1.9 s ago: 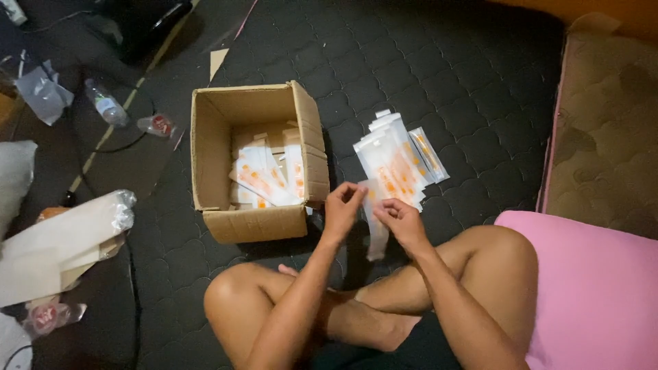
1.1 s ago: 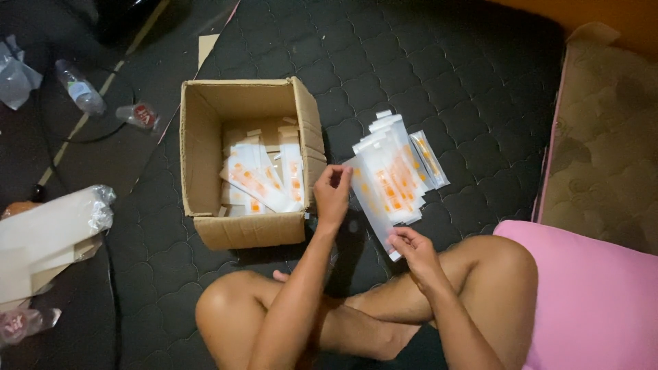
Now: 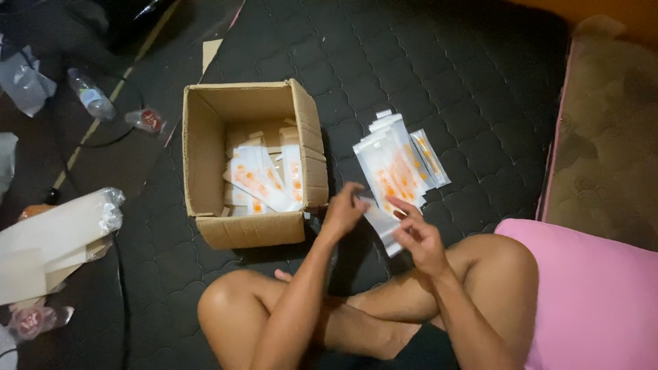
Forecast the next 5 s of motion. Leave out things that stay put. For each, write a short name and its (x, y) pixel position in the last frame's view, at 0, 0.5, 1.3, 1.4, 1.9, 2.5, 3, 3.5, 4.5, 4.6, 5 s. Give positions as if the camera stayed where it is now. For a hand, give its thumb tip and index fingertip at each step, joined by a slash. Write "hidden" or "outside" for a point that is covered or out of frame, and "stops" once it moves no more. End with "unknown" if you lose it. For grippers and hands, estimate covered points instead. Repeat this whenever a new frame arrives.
translucent plastic sleeve with orange print: (381, 221) (380, 213) (373, 219) (373, 219) (371, 208) (371, 190) stops
translucent plastic sleeve with orange print: hidden hidden hidden hidden hidden hidden hidden hidden (322, 171) (333, 184) (375, 211)
left hand: (365, 205)/(366, 192) (367, 188)/(364, 191) (355, 177)/(354, 185) (355, 176)/(353, 184) (354, 169)/(353, 171) (355, 165)/(344, 157) (297, 171)/(304, 159) (244, 171)/(245, 167) (285, 192)/(283, 197) (297, 201)/(294, 204) (331, 222)/(328, 222)
right hand: (391, 234)/(393, 240) (381, 201)/(375, 199) (394, 257)/(385, 259) (394, 256)/(385, 258) (391, 242)/(384, 243) (375, 230)/(387, 220) (347, 215)/(346, 207) (253, 195)/(260, 187) (330, 159)/(339, 162) (362, 165)/(372, 170) (421, 193)/(423, 195)

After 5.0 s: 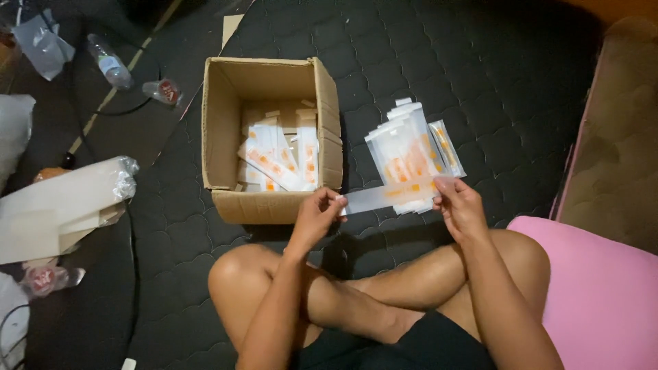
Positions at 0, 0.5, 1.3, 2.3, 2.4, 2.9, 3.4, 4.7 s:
translucent plastic sleeve with orange print: (391, 194) (391, 195) (401, 209) (379, 218) (378, 217) (377, 218) (406, 201) (392, 197)
left hand: (346, 201)/(344, 202) (340, 196)/(339, 194) (386, 199)/(385, 189) (371, 164)/(372, 164) (371, 165)/(371, 164) (370, 164)/(371, 165) (355, 186)/(356, 188) (343, 206)/(346, 210)
right hand: (439, 180)/(440, 182) (430, 189)/(430, 188) (397, 186)/(399, 186) (385, 249)/(382, 244) (385, 249)/(382, 244) (383, 250)/(381, 246) (443, 214)/(446, 215) (421, 192)/(425, 192)

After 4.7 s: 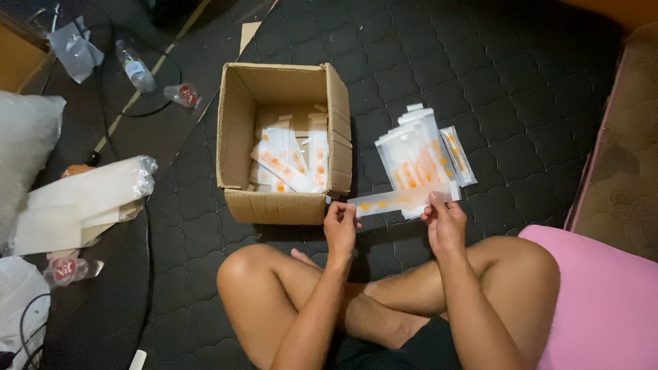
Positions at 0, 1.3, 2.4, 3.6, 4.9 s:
translucent plastic sleeve with orange print: (401, 199) (393, 220) (386, 211) (391, 216) (391, 225)
left hand: (351, 207)/(354, 210) (388, 204)/(386, 205) (372, 172)/(373, 173) (376, 189)/(367, 174) (381, 179)/(381, 184)
right hand: (431, 194)/(434, 195) (389, 215)/(393, 212) (400, 253)/(399, 241) (397, 253)/(397, 252) (403, 250)/(392, 252)

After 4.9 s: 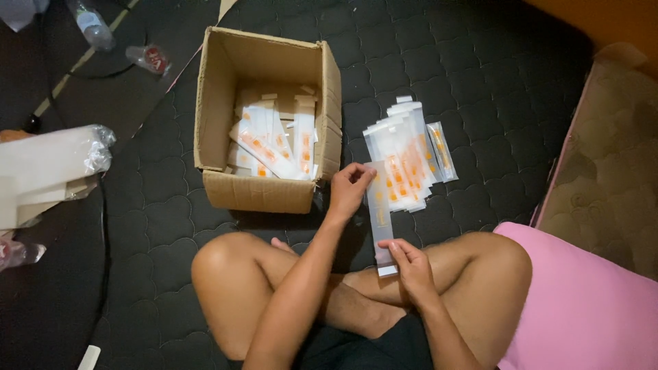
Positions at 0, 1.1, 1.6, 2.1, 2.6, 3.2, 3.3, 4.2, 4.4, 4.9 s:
translucent plastic sleeve with orange print: (380, 218) (394, 199) (397, 198) (389, 193) (387, 194) (394, 211) (391, 205) (372, 207) stops
left hand: (373, 170)/(372, 176) (349, 188)/(348, 188) (359, 208)/(357, 206) (342, 202)/(341, 201) (342, 201)/(341, 200) (363, 233)/(360, 222) (373, 214)/(374, 203) (367, 162)/(370, 165) stops
right hand: (391, 244)/(379, 245) (426, 214)/(438, 209) (382, 200)/(385, 200) (423, 187)/(424, 187) (423, 187)/(425, 186) (417, 190)/(421, 186) (396, 198)/(400, 196) (375, 269)/(373, 266) (376, 265)/(375, 263) (380, 259)/(378, 264)

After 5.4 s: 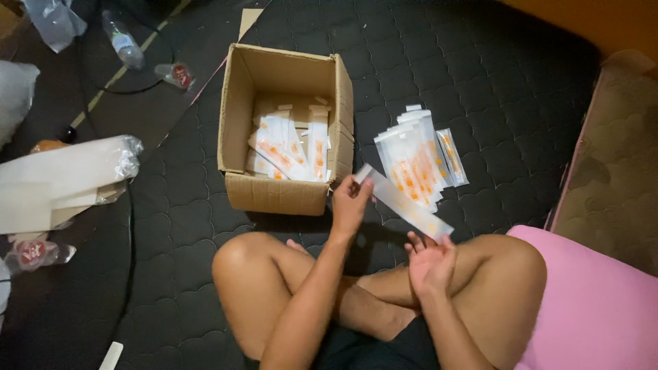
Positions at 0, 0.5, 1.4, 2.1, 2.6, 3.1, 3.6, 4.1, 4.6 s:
translucent plastic sleeve with orange print: (403, 203) (396, 200) (392, 197) (391, 195) (411, 213) (387, 213) (389, 209) (386, 207) (387, 217)
left hand: (371, 182)/(371, 185) (368, 205)/(366, 208) (349, 200)/(348, 203) (349, 201)/(348, 203) (385, 230)/(391, 212) (384, 178)/(384, 180) (383, 158)/(384, 159) (381, 157)/(382, 157) (381, 175)/(381, 178)
right hand: (446, 234)/(437, 243) (391, 201)/(394, 203) (436, 196)/(433, 194) (428, 197)/(434, 194) (421, 196)/(424, 197) (385, 226)/(385, 222) (398, 249)/(394, 239) (393, 249)/(390, 238) (393, 250)/(394, 247)

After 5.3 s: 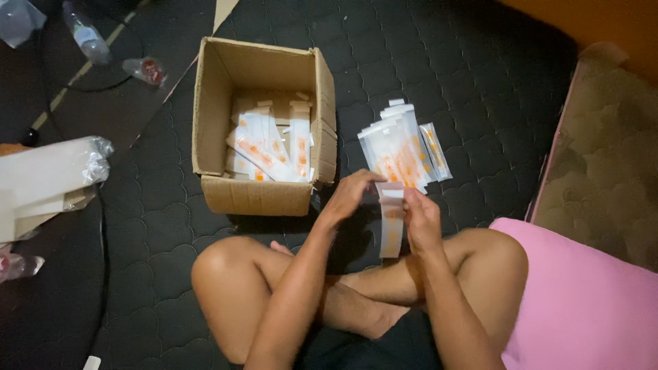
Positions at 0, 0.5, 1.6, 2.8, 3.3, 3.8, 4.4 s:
translucent plastic sleeve with orange print: (392, 219) (372, 199) (384, 175) (376, 166) stops
translucent plastic sleeve with orange print: hidden hidden hidden hidden hidden (266, 122) (398, 192)
left hand: (370, 182)/(385, 180) (374, 164)/(373, 179) (377, 143)/(370, 158) (265, 129)/(273, 144) (217, 127)/(227, 116) (249, 128)/(245, 120) (364, 201)/(365, 201)
right hand: (407, 187)/(392, 193) (379, 206)/(370, 207) (396, 207)/(397, 205) (341, 178)/(342, 176) (262, 154)/(269, 158) (273, 128)/(278, 133) (384, 194)/(393, 199)

